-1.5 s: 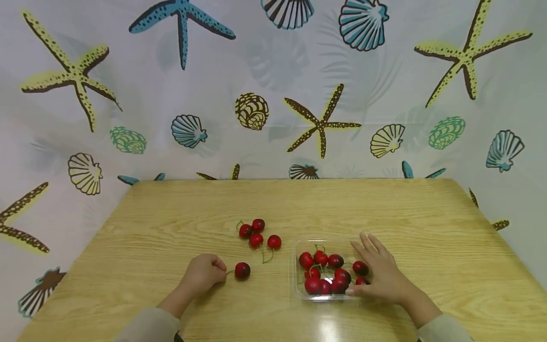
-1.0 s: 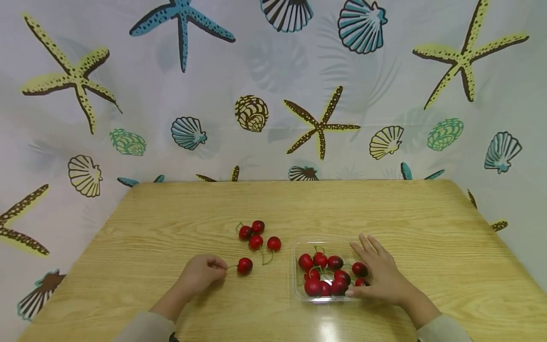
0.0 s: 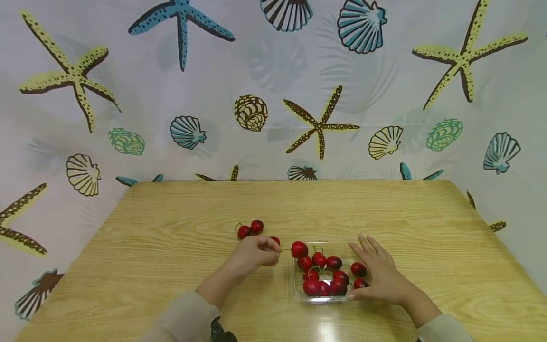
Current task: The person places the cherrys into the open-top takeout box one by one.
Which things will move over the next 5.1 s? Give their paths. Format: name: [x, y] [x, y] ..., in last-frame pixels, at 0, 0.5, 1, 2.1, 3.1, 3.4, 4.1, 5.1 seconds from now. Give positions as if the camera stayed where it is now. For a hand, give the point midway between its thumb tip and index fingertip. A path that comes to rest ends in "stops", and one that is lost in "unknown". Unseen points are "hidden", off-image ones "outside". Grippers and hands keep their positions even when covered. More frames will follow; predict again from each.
single red cherry with stem: [299, 250] [324, 252] [339, 258] [349, 256] stops
left hand: [265, 245] [286, 247] [300, 250] [310, 252] [305, 244] [294, 239] [268, 241] [247, 248]

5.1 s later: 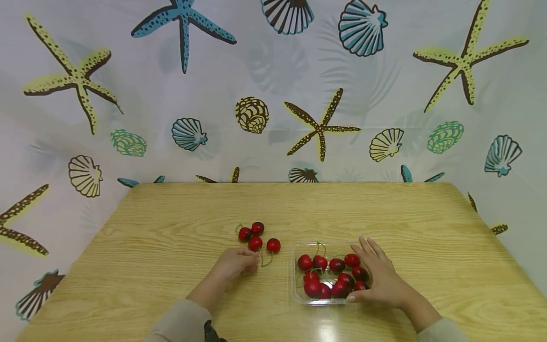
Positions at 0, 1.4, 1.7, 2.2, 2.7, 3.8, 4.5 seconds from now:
widely spaced pair of red cherries: [264, 245] [264, 246] [265, 242] [283, 242] [301, 246] [330, 267] [331, 268]
left hand: [248, 250] [247, 249] [247, 244] [260, 243] [275, 248] [297, 258] [299, 261]

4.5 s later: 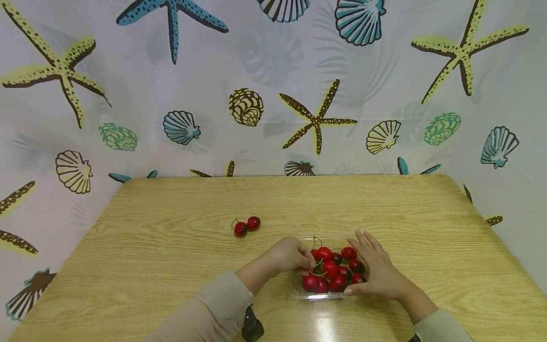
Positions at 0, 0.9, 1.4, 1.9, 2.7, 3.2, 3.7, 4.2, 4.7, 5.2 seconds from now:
closely spaced pair of dark red cherries: [247, 226] [247, 226] [247, 226] [247, 226] [247, 226] [247, 226] [247, 226] [247, 229] [248, 230] [258, 225]
left hand: [295, 257] [284, 247] [268, 235] [245, 228] [223, 223] [220, 222] [220, 219] [220, 221] [223, 214] [232, 208]

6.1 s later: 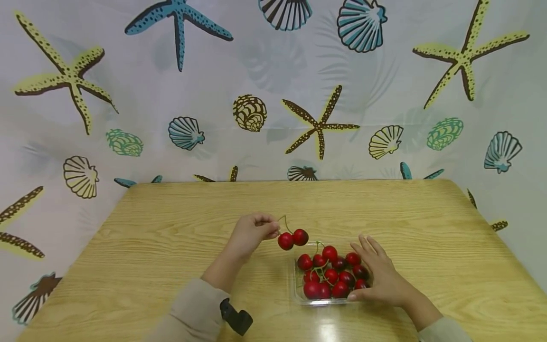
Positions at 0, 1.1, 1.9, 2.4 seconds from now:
closely spaced pair of dark red cherries: [293, 239] [326, 268] [326, 276] [330, 277]
left hand: [264, 218] [296, 242] [294, 250] [293, 253]

